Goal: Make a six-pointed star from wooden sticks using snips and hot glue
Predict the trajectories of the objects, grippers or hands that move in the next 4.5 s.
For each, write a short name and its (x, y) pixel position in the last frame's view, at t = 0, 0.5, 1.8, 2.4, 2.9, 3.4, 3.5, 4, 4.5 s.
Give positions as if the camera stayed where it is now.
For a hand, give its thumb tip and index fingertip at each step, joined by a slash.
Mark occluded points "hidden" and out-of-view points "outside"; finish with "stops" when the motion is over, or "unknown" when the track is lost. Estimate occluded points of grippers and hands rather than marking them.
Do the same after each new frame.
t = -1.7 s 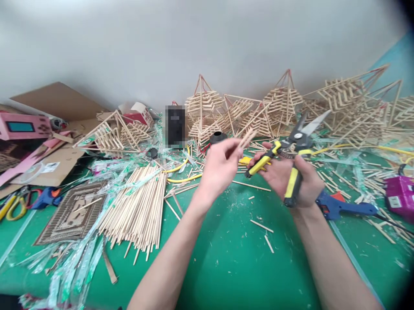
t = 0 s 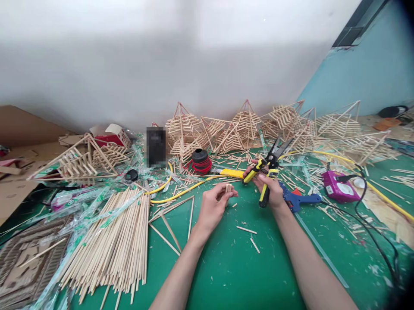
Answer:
yellow and black snips: (268, 165) (270, 166) hidden hidden (254, 174) (235, 184) (234, 182) (232, 189) (232, 189)
bunch of short wooden sticks: (228, 190) (223, 195) (223, 194) (228, 204) (225, 208) (223, 212) stops
wooden stick star: (246, 123) (246, 123) (246, 123) (246, 123) (246, 123) (246, 123) (246, 123) (252, 124) (257, 124)
left hand: (236, 190)/(233, 191) (229, 189)/(228, 188) (228, 195)/(230, 188) (232, 197)/(234, 184) (225, 190)/(230, 175) (236, 132)/(230, 128) (235, 127)/(230, 123) unknown

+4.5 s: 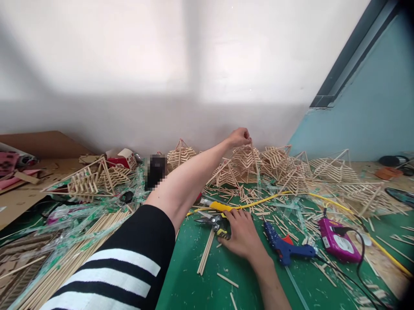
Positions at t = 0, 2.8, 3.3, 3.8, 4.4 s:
triangular stick frame: (158, 268) (158, 268) (158, 268) (160, 264) (164, 258)
left hand: (257, 136)/(254, 134) outside (102, 236)/(109, 238) (148, 256)/(157, 240) (138, 245)/(136, 248)
right hand: (219, 237)/(221, 214) (222, 237)/(225, 215) (221, 238)/(225, 217) (227, 233)/(229, 213) (227, 227)/(225, 215)

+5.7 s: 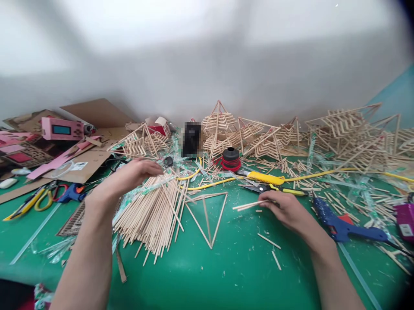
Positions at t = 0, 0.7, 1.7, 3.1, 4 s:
bunch of short wooden sticks: (250, 206) (271, 176) (254, 191) (251, 190) (256, 189)
long wooden stick: hidden (247, 160) (254, 178) hidden (254, 183)
right hand: (262, 202)/(259, 204) (267, 188)/(263, 184) (252, 198)/(245, 199) (249, 198)/(248, 203) (252, 199)/(247, 197)

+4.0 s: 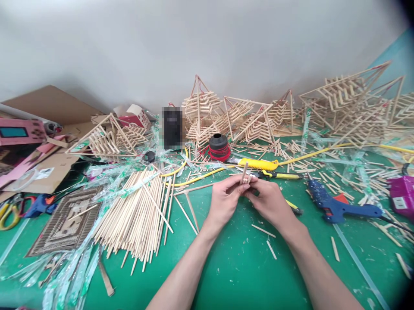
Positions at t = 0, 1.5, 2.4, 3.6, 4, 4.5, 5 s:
yellow and black snips: (270, 179) (285, 179) (296, 211) (283, 210) (281, 212) (276, 213) (289, 200)
bunch of short wooden sticks: (246, 181) (238, 191) (239, 201) (248, 223) (252, 223) (251, 226) (253, 213)
long wooden stick: (245, 173) (237, 176) (239, 180) (272, 209) (276, 209) (274, 213) (271, 191)
left hand: (254, 184)/(256, 181) (247, 189)/(245, 188) (251, 195)/(248, 193) (273, 225)/(264, 228) (272, 224)/(265, 230) (269, 226)/(267, 233) (264, 209)/(265, 207)
right hand: (243, 190)/(238, 188) (275, 181)/(283, 183) (270, 228)/(263, 218) (318, 219)/(277, 181) (314, 203)/(285, 183) (304, 201)/(276, 188) unknown

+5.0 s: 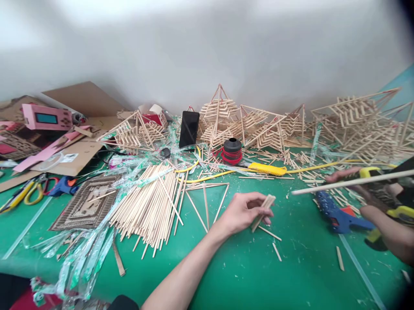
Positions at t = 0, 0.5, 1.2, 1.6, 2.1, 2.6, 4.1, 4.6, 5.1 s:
yellow and black snips: (299, 202) (312, 190) (299, 187) (302, 189) (308, 181) (269, 168) (257, 169) (366, 193) (369, 201)
bunch of short wooden sticks: (263, 212) (252, 197) hidden hidden hidden (251, 194) stops
long wooden stick: (281, 193) (278, 177) (240, 169) (242, 186) (243, 207) (243, 207) (243, 207) (243, 207) hidden
left hand: (273, 210)/(273, 209) (252, 209)/(252, 199) (279, 183)/(281, 185) (286, 180)/(285, 184) (307, 151)/(312, 158) (289, 137)/(299, 141) (281, 126)/(294, 119) unknown

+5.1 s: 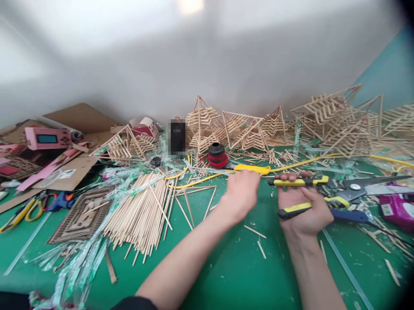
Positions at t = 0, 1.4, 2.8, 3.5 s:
yellow and black snips: (333, 193) (318, 187) (309, 185) (304, 184)
long wooden stick: hidden hidden (135, 224) (207, 168)
left hand: (248, 182)/(253, 183) (239, 210)/(249, 199) (149, 187)/(152, 171) (236, 189)/(241, 204)
right hand: (302, 191)/(311, 176) (294, 188)/(300, 179) (289, 190)/(295, 180) (286, 188)/(289, 179)

